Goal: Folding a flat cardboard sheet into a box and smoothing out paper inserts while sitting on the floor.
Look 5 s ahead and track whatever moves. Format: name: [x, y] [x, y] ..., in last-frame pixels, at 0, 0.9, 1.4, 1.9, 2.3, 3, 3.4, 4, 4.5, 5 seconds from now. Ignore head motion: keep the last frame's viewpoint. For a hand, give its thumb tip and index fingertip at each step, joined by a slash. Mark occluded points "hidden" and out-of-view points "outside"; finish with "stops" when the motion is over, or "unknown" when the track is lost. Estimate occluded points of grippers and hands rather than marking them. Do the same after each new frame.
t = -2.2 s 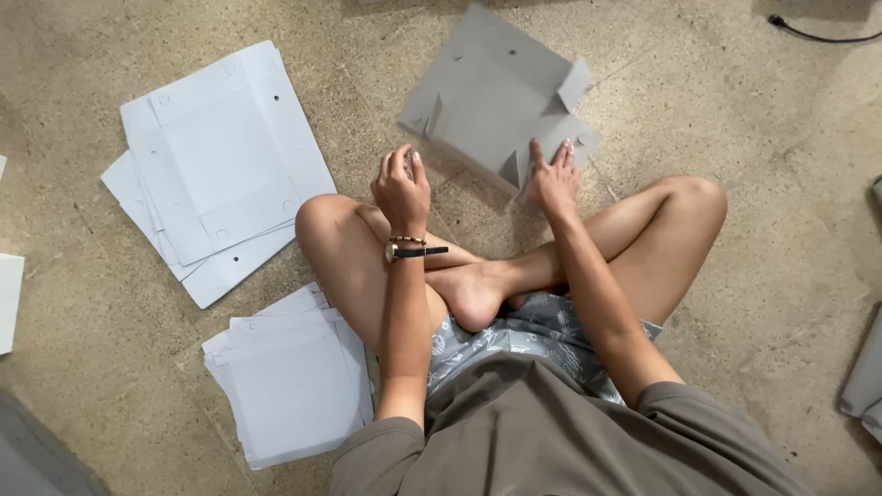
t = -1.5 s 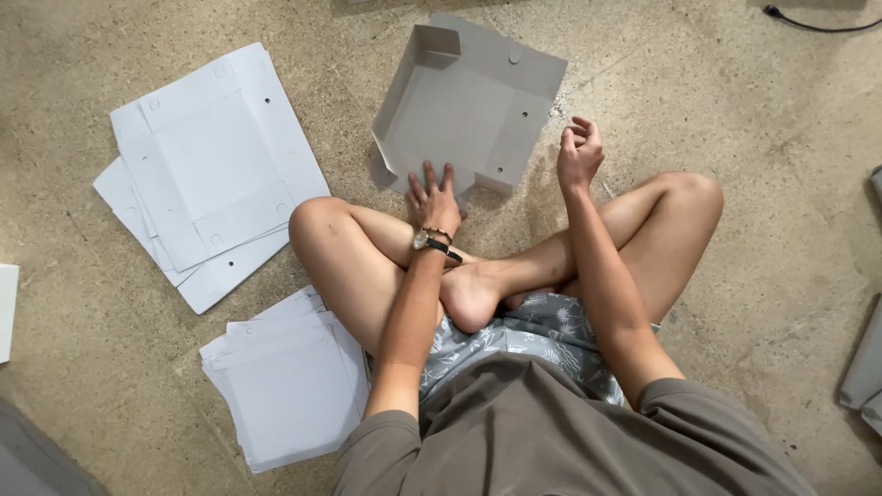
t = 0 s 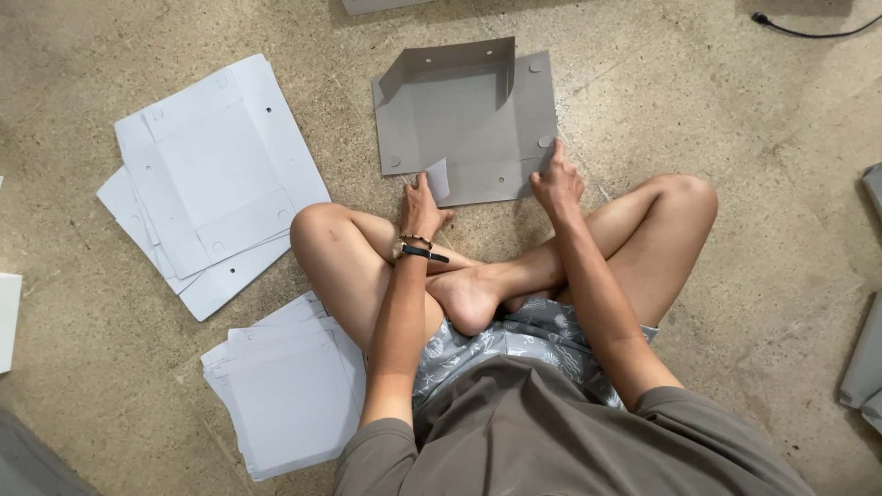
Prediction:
left hand: [452, 215]/[424, 177] [420, 188]/[433, 183] [437, 181]/[419, 157] [478, 209]/[477, 172] [462, 181]/[437, 157] [457, 181]/[435, 157] [461, 182]/[445, 157] [460, 179]/[442, 154] [472, 184]/[467, 158] [470, 182]/[462, 154]
right hand: [537, 176]/[556, 141] [505, 176]/[503, 175] [497, 180]/[516, 140] [460, 201]/[465, 166] [477, 184]/[499, 149] [476, 184]/[494, 147] [475, 186]/[489, 152] [471, 186]/[483, 153] [464, 200]/[470, 162] [464, 198]/[470, 161]

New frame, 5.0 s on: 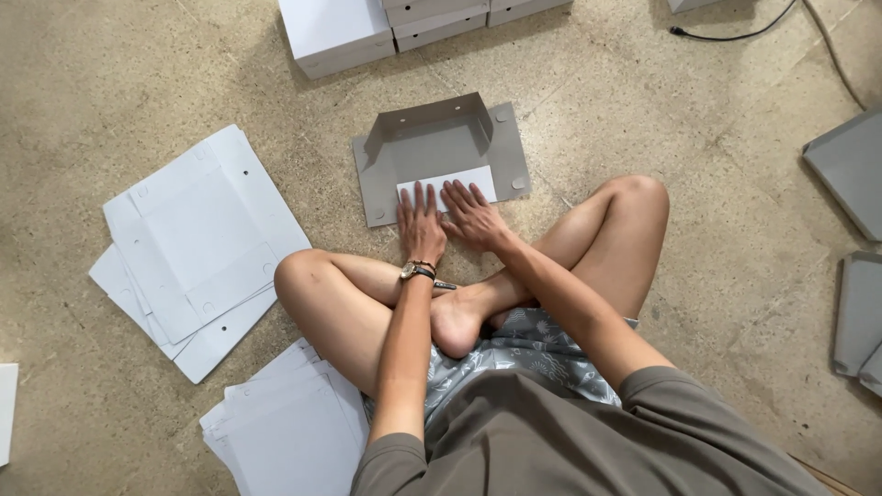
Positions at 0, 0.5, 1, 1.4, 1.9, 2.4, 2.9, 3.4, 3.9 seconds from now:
left hand: [440, 210]/[429, 186] [426, 210]/[409, 189] [442, 213]/[419, 190] [434, 209]/[412, 191] [442, 211]/[420, 190] [441, 212]/[422, 190] [444, 212]/[434, 189] [446, 213]/[438, 189] [443, 211]/[419, 190]
right hand: [437, 226]/[438, 191] [444, 218]/[450, 182] [450, 212]/[462, 176] [452, 208]/[463, 177] [454, 206]/[463, 176] [451, 208]/[459, 178] [442, 221]/[445, 188] [440, 228]/[441, 192] [450, 213]/[463, 178]

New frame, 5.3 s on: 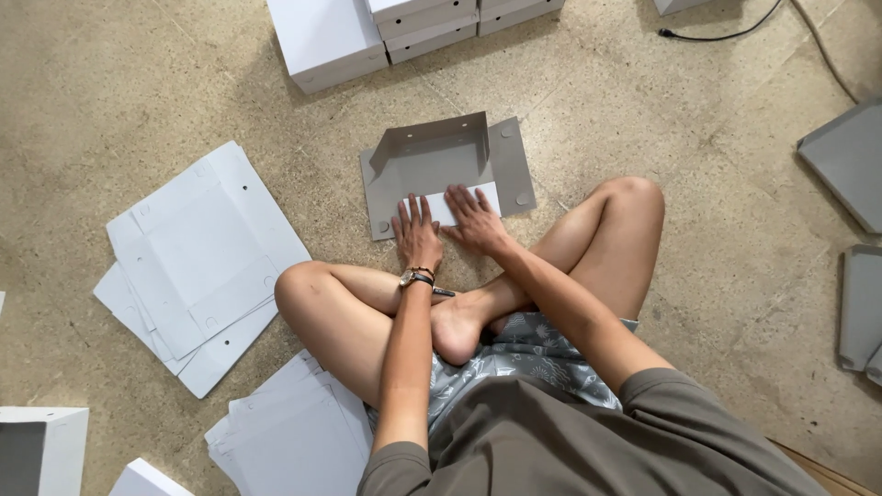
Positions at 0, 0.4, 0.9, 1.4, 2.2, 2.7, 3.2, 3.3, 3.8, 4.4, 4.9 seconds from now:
left hand: [438, 222]/[423, 198] [433, 224]/[409, 201] [410, 217]/[404, 224] [396, 184]/[353, 174] [375, 208]/[351, 213] [401, 206]/[385, 193] [399, 204]/[382, 192] [404, 206]/[393, 193] [409, 207]/[395, 192] [400, 205]/[381, 192] [410, 204]/[394, 189]
right hand: [437, 228]/[443, 194] [473, 193]/[480, 183] [486, 200]/[493, 201] [478, 169]/[499, 138] [517, 170]/[525, 171] [489, 176]/[489, 168] [493, 175]/[494, 166] [483, 179]/[483, 170] [476, 186]/[479, 171] [489, 177]/[491, 168] [476, 185]/[479, 173]

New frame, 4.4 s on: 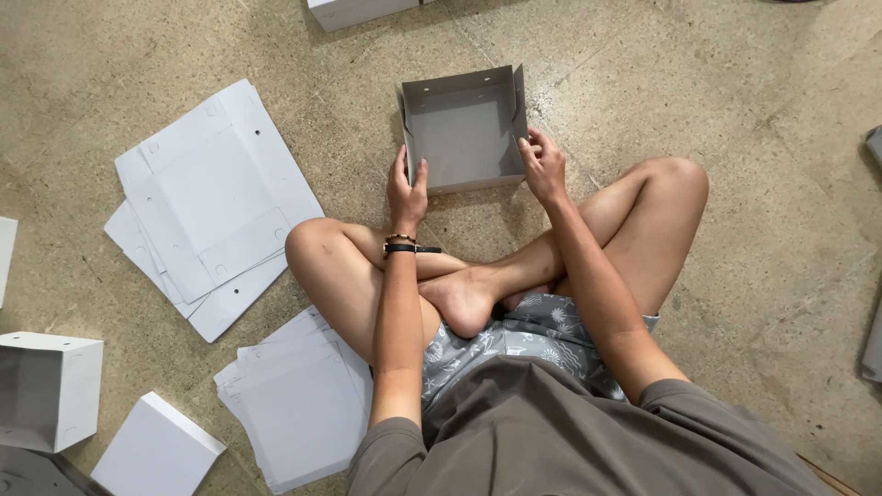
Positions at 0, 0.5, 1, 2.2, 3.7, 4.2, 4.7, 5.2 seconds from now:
right hand: [522, 138]/[525, 128] [507, 145]/[511, 132] [501, 153]/[509, 131] [510, 150]/[516, 133] [509, 147]/[515, 131] [510, 144]/[518, 131] [504, 150]/[513, 132] [504, 149]/[511, 133]

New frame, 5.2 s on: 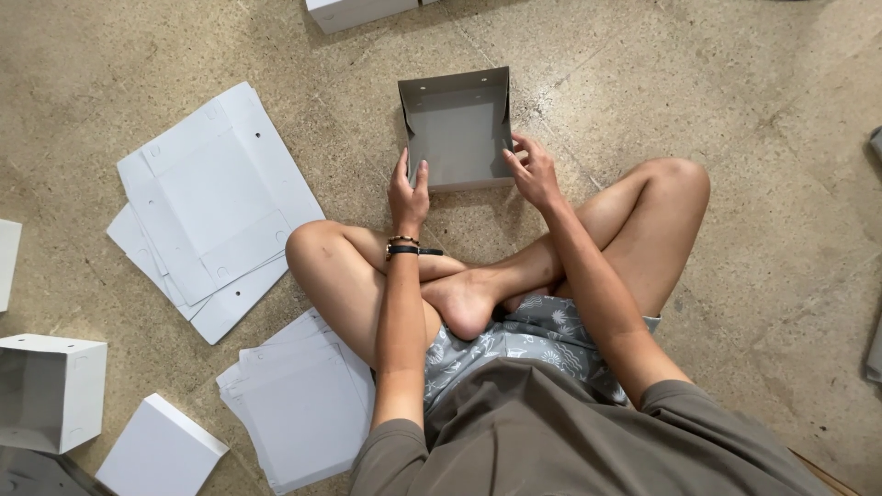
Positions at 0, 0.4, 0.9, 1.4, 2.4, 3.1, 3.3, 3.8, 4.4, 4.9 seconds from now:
gray and white cardboard box blank: [456, 132] [459, 133] [442, 125] [432, 129] [422, 133] [416, 134] [415, 133] [417, 136] [432, 147] [449, 143]
left hand: [423, 162]/[405, 149] [416, 165]/[384, 149] [459, 167]/[443, 148] [490, 177]/[477, 162] [486, 176]/[476, 160] [486, 174]/[480, 158] [486, 175]/[478, 157] [490, 179]/[482, 163] [502, 193]/[493, 178] [401, 189]/[365, 165]
right hand: [504, 151]/[510, 135] [522, 150]/[526, 160] [518, 145]/[521, 142] [494, 156]/[503, 145] [484, 164]/[492, 152] [484, 163]/[488, 155] [484, 163]/[487, 156] [487, 164]/[483, 160] [489, 164]/[498, 157] [507, 155]/[526, 153]

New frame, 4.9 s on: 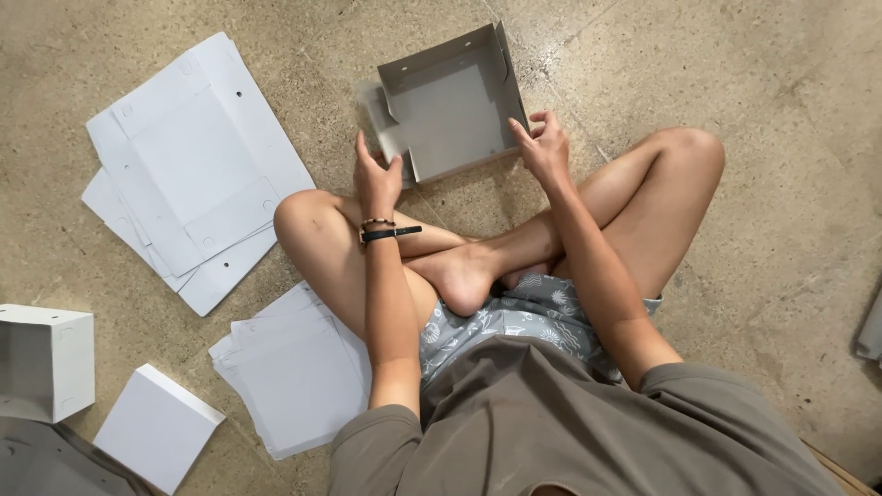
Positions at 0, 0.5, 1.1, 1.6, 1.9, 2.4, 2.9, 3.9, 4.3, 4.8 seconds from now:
gray and white cardboard box blank: [449, 107] [459, 75] [436, 125] [436, 134] [430, 142] [427, 146] [426, 146] [430, 143] [426, 141] [431, 120]
left hand: [397, 158]/[359, 131] [477, 151]/[408, 147] [459, 120]/[497, 83] [453, 92]/[479, 82] [445, 83]/[467, 84] [433, 95]/[456, 89] [474, 110]/[471, 105] [488, 126]/[488, 114] [489, 126]/[489, 112] [481, 138]/[464, 111]
right hand: [512, 122]/[533, 120] [473, 150]/[493, 130] [518, 151]/[506, 108] [521, 115]/[530, 111] [517, 110]/[519, 118] [513, 114]/[509, 111] [500, 115]/[501, 113] [496, 122]/[500, 120] [494, 120]/[497, 112] [498, 120]/[514, 95]

